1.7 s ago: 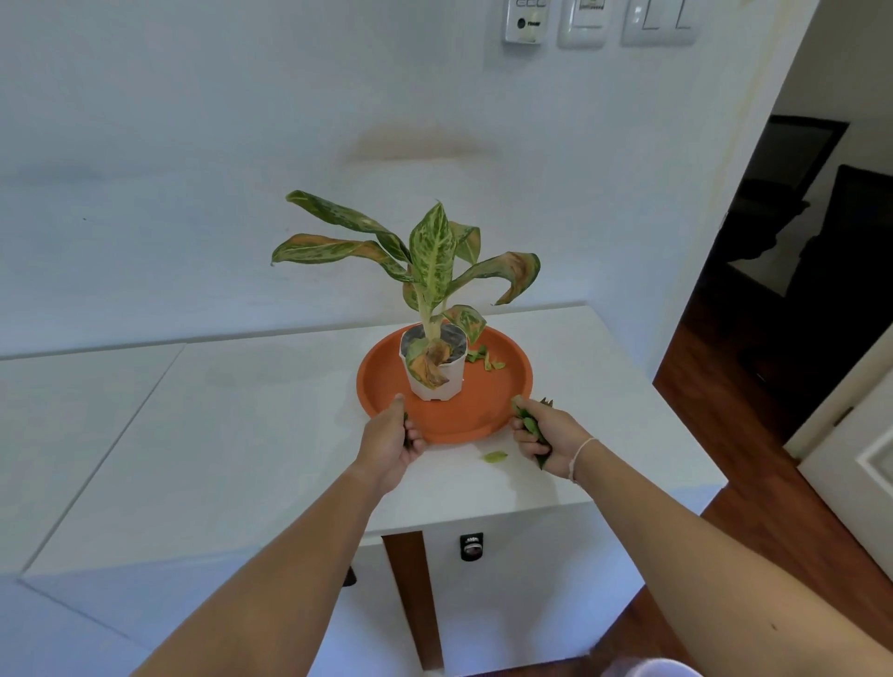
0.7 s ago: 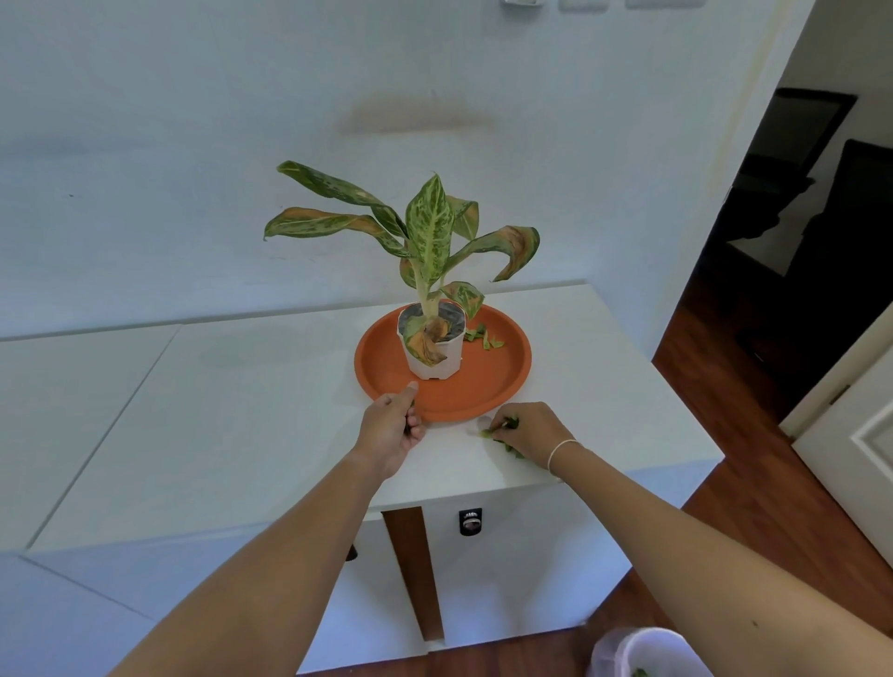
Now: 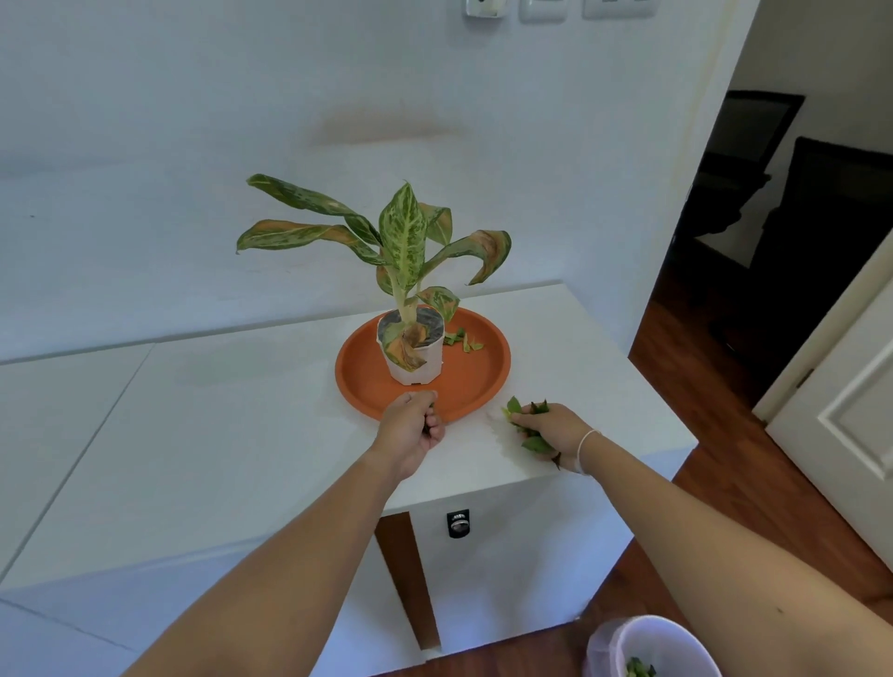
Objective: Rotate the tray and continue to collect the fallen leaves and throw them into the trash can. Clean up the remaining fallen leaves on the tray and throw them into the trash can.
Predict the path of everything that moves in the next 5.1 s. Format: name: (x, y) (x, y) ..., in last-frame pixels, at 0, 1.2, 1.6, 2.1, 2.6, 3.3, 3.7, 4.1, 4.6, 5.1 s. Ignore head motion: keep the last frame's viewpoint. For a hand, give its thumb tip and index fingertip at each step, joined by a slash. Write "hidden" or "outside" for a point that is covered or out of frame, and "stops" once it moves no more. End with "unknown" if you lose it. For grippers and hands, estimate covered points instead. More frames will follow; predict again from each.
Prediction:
plant in white pot: (410, 320) (410, 320) (410, 320) (410, 320) (410, 320) (410, 320) (410, 320) (410, 320) (405, 317) (391, 318)
handful of green leaves: (532, 426) (885, 591) outside (696, 665) (696, 665) hidden hidden hidden hidden hidden
small handful of dark green leaves: (426, 423) (795, 524) (716, 635) (689, 653) (689, 653) hidden hidden hidden hidden hidden
single yellow-green leaf: (509, 410) (863, 552) hidden hidden hidden hidden hidden hidden hidden hidden
left hand: (437, 399)/(424, 404) (815, 512)/(814, 510) (728, 627)/(739, 632) (676, 639)/(665, 650) (701, 620)/(688, 640) (777, 391)/(750, 408) (544, 401)/(531, 385) (444, 422)/(435, 404) (428, 414)/(424, 404) (369, 412)/(347, 398)
right hand: (508, 415)/(520, 421) (858, 563)/(877, 578) (759, 663)/(759, 671) (705, 668)/outside outside (836, 413)/(808, 430) (611, 373)/(606, 381) (517, 377)/(509, 358) (502, 369)/(499, 381) (467, 402)/(462, 399)

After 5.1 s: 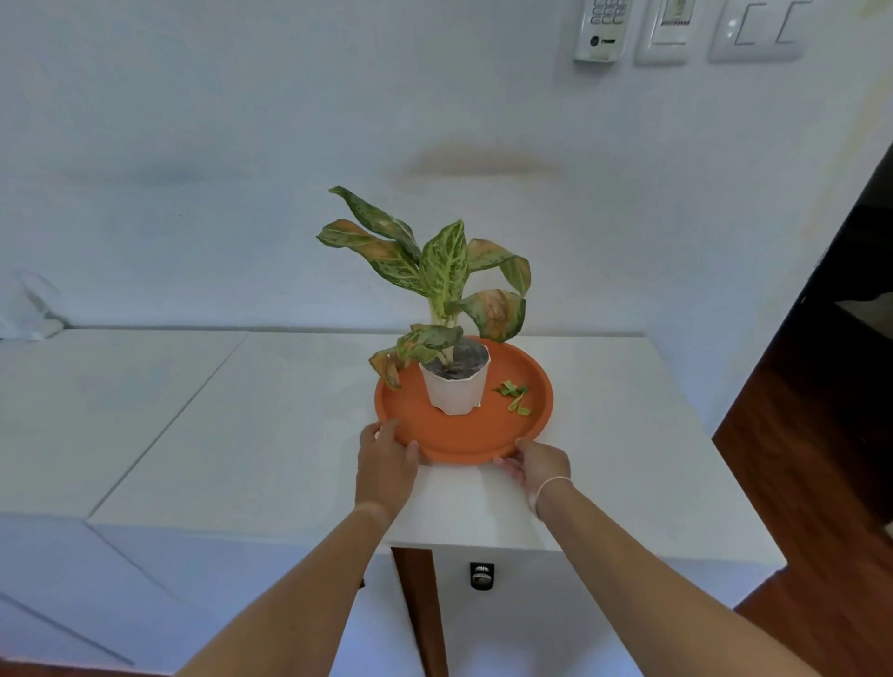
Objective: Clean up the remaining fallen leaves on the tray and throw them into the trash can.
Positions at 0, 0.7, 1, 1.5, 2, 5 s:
orange round tray: (463, 402) (449, 412) stops
small cluster of light green leaves: (513, 396) (513, 396) (513, 396) (501, 427) (501, 427) (501, 445)
left hand: (413, 438)/(396, 419) (384, 442)/(377, 415) (389, 442)/(372, 417) (396, 450)/(366, 422) stops
right hand: (514, 449)/(509, 444) (526, 447)/(531, 444) (497, 437)/(513, 394) (499, 440)/(488, 404) (500, 428)/(502, 422) (503, 430)/(514, 417)

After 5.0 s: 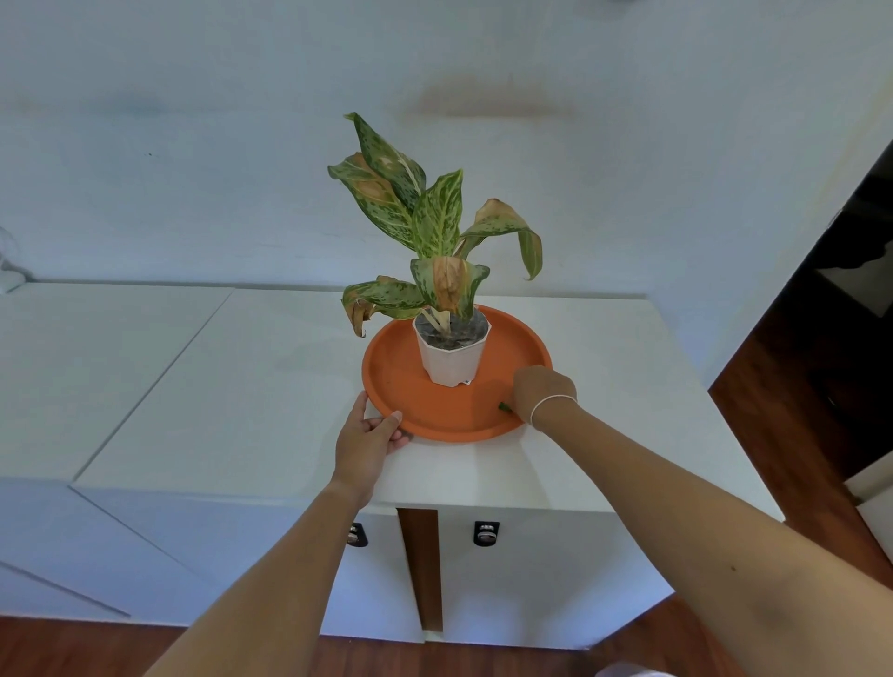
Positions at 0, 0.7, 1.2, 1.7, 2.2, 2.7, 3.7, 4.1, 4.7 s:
small cluster of light green leaves: (505, 406) (503, 409) (532, 399) (565, 388) (604, 424) (872, 594) outside outside outside
left hand: (397, 412)/(366, 386) (397, 411)/(366, 386) (397, 411)/(364, 389) (396, 412)/(400, 418) (503, 446)/(500, 465) (717, 622)/(722, 632) outside outside outside
right hand: (511, 392)/(520, 378) (519, 395)/(516, 397) (513, 375)/(519, 401) (564, 387)/(576, 397) (597, 412)/(595, 415) (889, 553)/(881, 589) outside outside outside

